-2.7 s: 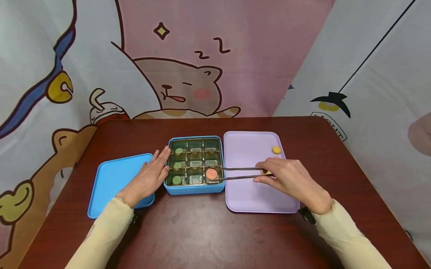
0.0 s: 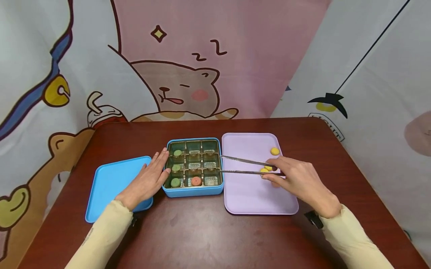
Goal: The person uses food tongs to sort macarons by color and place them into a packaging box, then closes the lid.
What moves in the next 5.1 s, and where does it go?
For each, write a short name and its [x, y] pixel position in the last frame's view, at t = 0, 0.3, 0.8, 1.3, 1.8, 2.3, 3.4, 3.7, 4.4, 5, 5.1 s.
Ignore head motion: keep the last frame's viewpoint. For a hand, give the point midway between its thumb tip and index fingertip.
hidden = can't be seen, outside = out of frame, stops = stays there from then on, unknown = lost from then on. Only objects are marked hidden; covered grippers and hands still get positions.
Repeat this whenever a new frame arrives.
metal food tongs: [251, 167] [273, 168] [297, 179] [309, 186] [309, 187] [307, 186] [285, 175] [274, 171] [240, 161] [221, 156] [220, 157]
pink macaron: [275, 185] [275, 185] [275, 185] [275, 185] [275, 185] [275, 182] [253, 172] [242, 169] [212, 160] [195, 158] [193, 158]
right hand: [269, 173] [293, 178] [317, 186] [327, 193] [327, 193] [325, 193] [303, 182] [289, 177] [256, 165] [237, 159] [236, 160]

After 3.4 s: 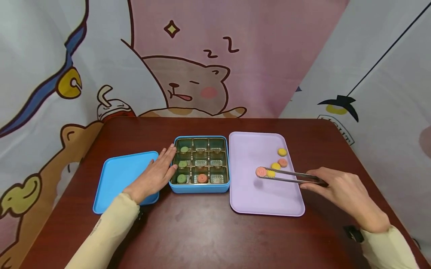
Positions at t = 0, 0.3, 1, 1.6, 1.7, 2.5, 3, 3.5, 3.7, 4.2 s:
metal food tongs: [293, 176] [281, 172] [248, 161] [229, 155] [227, 155] [225, 157] [244, 152] [275, 152] [287, 154] [302, 159]
pink macaron: [261, 172] [249, 168] [219, 159] [202, 155] [201, 156] [202, 163] stops
right hand: [312, 185] [297, 179] [264, 165] [245, 159] [243, 159] [241, 160] [261, 159] [293, 162] [303, 165] [319, 169]

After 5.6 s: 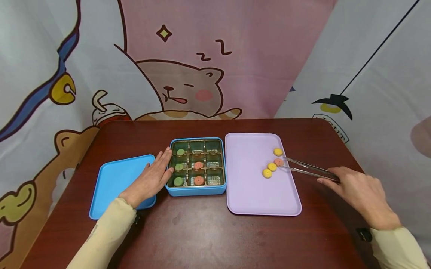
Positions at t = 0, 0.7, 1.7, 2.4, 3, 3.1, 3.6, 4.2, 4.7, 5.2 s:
metal food tongs: [310, 170] [304, 169] [293, 164] [265, 157] [243, 150] [239, 148] [227, 144] [221, 144] [234, 143] [268, 151]
pink macaron: [279, 162] [276, 162] [264, 156] [235, 151] [214, 147] [210, 147] [201, 144] [197, 146] [198, 152] [198, 152]
right hand: [331, 180] [323, 177] [309, 170] [281, 162] [258, 153] [253, 152] [240, 147] [236, 148] [251, 148] [286, 160]

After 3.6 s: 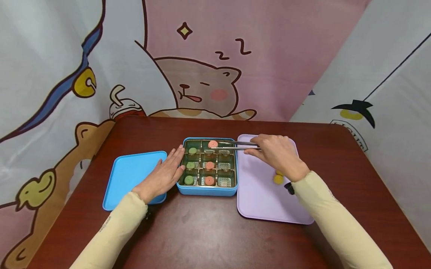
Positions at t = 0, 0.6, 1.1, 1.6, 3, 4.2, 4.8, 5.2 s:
metal food tongs: [240, 146] [234, 145] [248, 146] [282, 155] [313, 188] [309, 187] [309, 185] [302, 183]
yellow macaron: [278, 179] [278, 179] [278, 179] [278, 179] [278, 179] [277, 180] [278, 177] [270, 175]
right hand: [253, 149] [249, 150] [265, 151] [302, 166] [333, 197] [327, 195] [327, 194] [320, 191]

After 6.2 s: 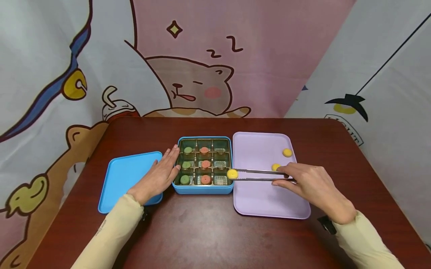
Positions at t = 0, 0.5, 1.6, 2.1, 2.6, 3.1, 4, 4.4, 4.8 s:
metal food tongs: [264, 176] [254, 175] [252, 173] [280, 167] [299, 170] [305, 173] stops
yellow macaron: [232, 174] [224, 174] [223, 181] stops
right hand: [280, 180] [271, 178] [271, 176] [297, 175] [316, 178] [324, 181] stops

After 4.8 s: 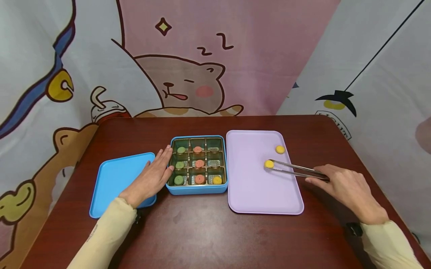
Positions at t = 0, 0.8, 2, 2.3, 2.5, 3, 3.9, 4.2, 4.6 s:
metal food tongs: [299, 170] [286, 170] [251, 159] [247, 158] [245, 159] [242, 158] [258, 153] [282, 149] [304, 155]
yellow macaron: [269, 164] [254, 163] [221, 157] [218, 157] [218, 158] [216, 159] [215, 163] stops
right hand: [318, 178] [304, 177] [269, 164] [265, 162] [263, 162] [260, 161] [277, 159] [299, 159] [321, 163]

